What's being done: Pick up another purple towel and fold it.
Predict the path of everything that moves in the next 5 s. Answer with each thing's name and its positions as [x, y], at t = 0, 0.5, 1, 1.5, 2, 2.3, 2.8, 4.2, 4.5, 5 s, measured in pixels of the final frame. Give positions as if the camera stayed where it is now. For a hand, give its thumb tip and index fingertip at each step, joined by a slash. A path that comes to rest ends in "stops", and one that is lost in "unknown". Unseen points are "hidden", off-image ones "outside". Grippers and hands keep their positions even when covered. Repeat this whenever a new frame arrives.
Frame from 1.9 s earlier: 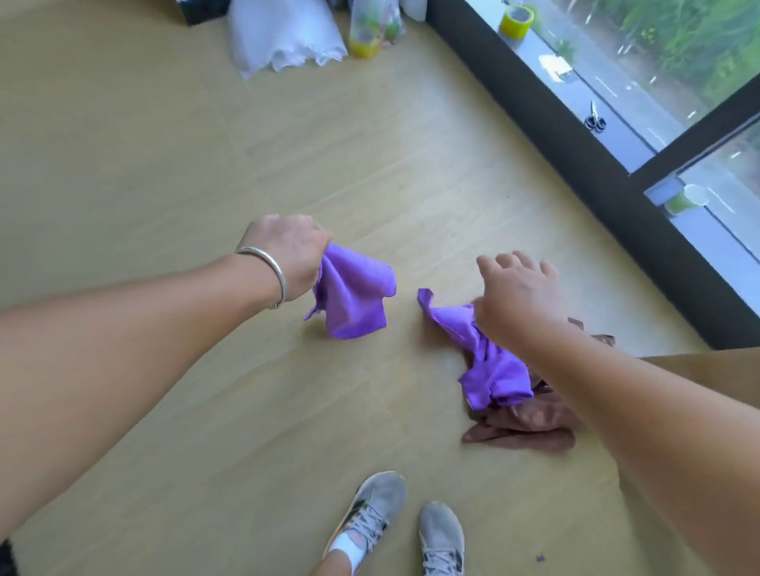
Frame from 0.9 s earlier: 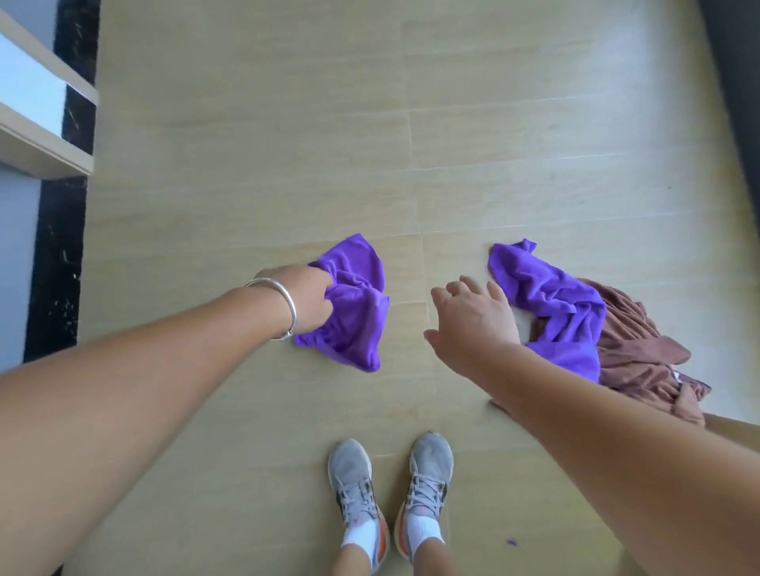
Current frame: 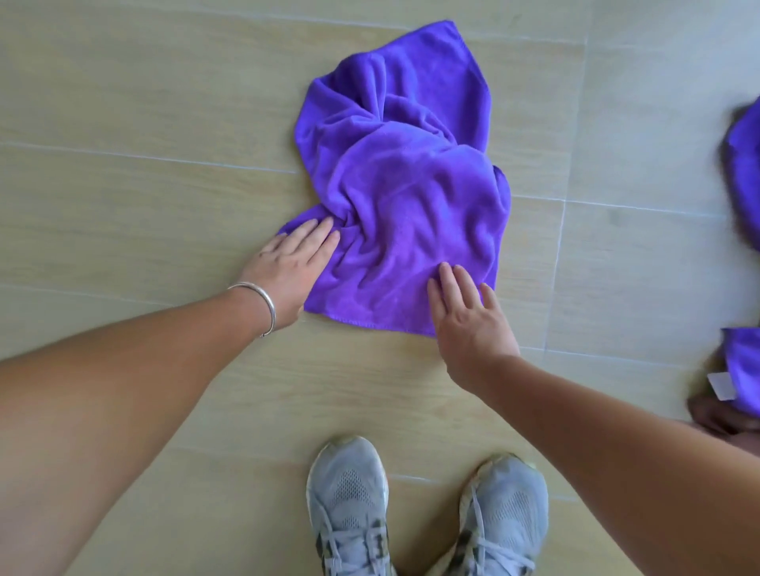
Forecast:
purple towel: [398, 184] [401, 185] [397, 153] hidden hidden hidden [509, 190] [458, 102] [456, 98] [498, 129]
left hand: [296, 282]/[328, 228] [298, 298]/[327, 272] [93, 356]/[228, 255] unknown
right hand: [446, 326]/[435, 272] [498, 296]/[484, 299] outside unknown

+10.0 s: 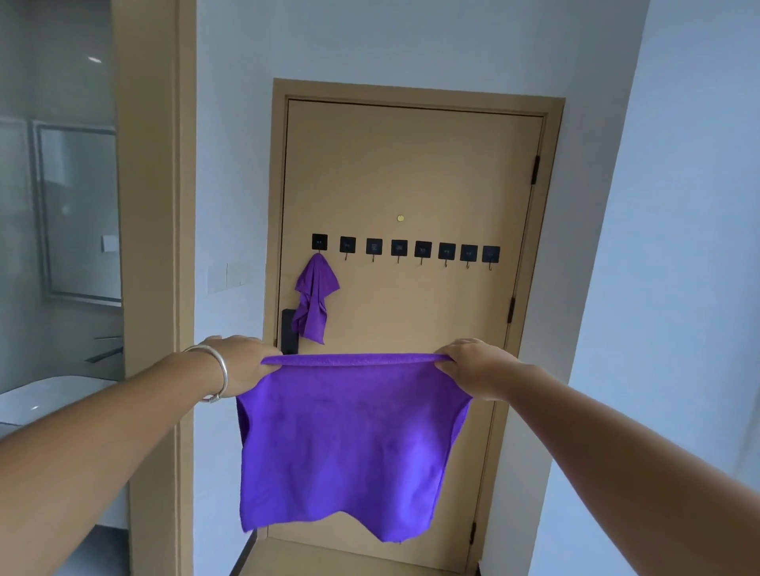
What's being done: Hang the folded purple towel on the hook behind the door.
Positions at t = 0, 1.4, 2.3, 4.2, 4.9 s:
purple towel: [347, 439] [340, 314] [344, 280] [346, 277] hidden
left hand: [280, 359]/[276, 374] [317, 280]/[315, 286] [314, 257]/[325, 256] [375, 289]/[380, 284] [422, 311]/[437, 299]
right hand: [436, 356]/[433, 356] [383, 282]/[384, 288] [378, 252]/[371, 253] [382, 301]/[388, 291] [428, 322]/[446, 310]

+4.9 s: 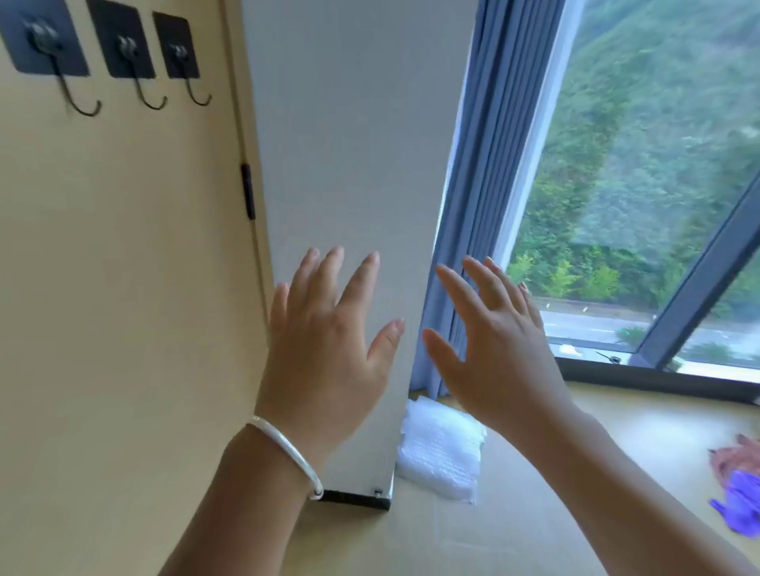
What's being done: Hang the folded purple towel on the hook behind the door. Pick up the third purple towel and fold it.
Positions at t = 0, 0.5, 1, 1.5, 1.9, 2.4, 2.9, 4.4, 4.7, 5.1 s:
left hand: [396, 314]/[369, 248] [726, 374]/[681, 298] outside outside outside outside unknown
right hand: [424, 329]/[441, 264] [757, 404]/outside outside unknown

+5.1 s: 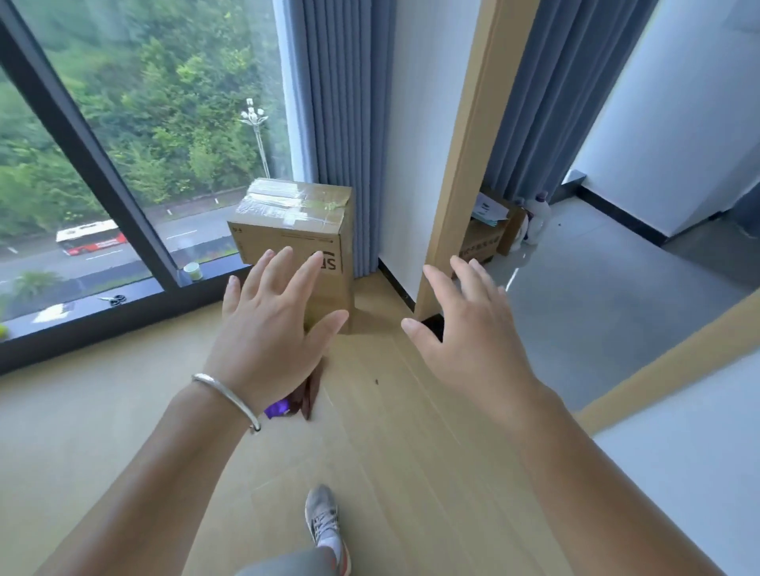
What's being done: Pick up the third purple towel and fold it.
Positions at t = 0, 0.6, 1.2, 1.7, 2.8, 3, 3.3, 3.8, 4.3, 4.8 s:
purple towel: [279, 409] [279, 409] [279, 409] [279, 409] [196, 405] [153, 425] [51, 484] [144, 535] outside outside
left hand: [341, 307]/[317, 249] [193, 260]/[168, 241] [240, 363]/[221, 359] [284, 390]/[266, 385] [168, 417]/[168, 422] [111, 448]/[105, 458] outside [202, 555]/[198, 552] [286, 556]/[276, 565] outside
right hand: [406, 315]/[428, 262] [261, 257]/[261, 227] [270, 331]/[262, 311] [287, 376]/[281, 363] [203, 356]/[192, 362] [156, 362]/[136, 375] [55, 393]/[30, 411] [194, 433]/[183, 447] [269, 470]/[249, 479] [271, 505]/[255, 522]

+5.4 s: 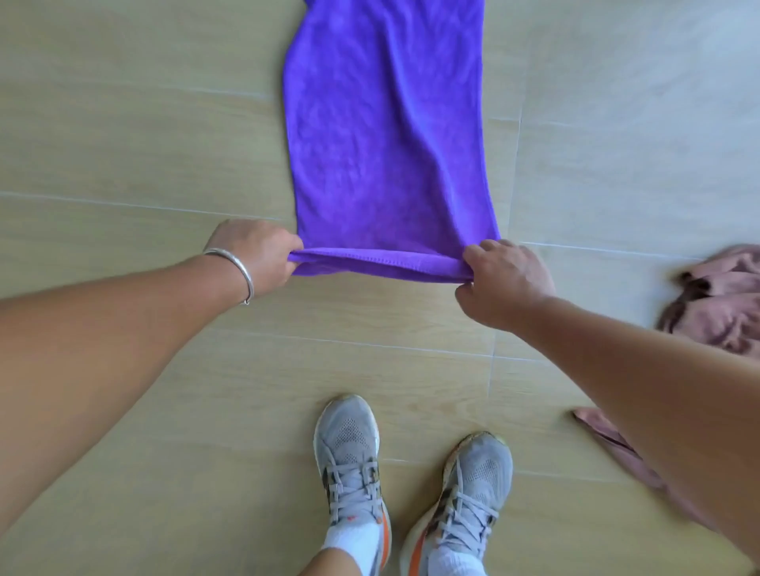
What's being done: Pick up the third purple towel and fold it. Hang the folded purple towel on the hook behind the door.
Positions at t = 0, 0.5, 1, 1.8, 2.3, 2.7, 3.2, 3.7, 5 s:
purple towel: [389, 137] [409, 232] hidden hidden [368, 181] [388, 230] [384, 217] [385, 167] [461, 211]
left hand: [300, 253]/[291, 257] [222, 400]/[247, 386] unknown
right hand: [465, 279]/[470, 270] [567, 422]/[549, 424] unknown

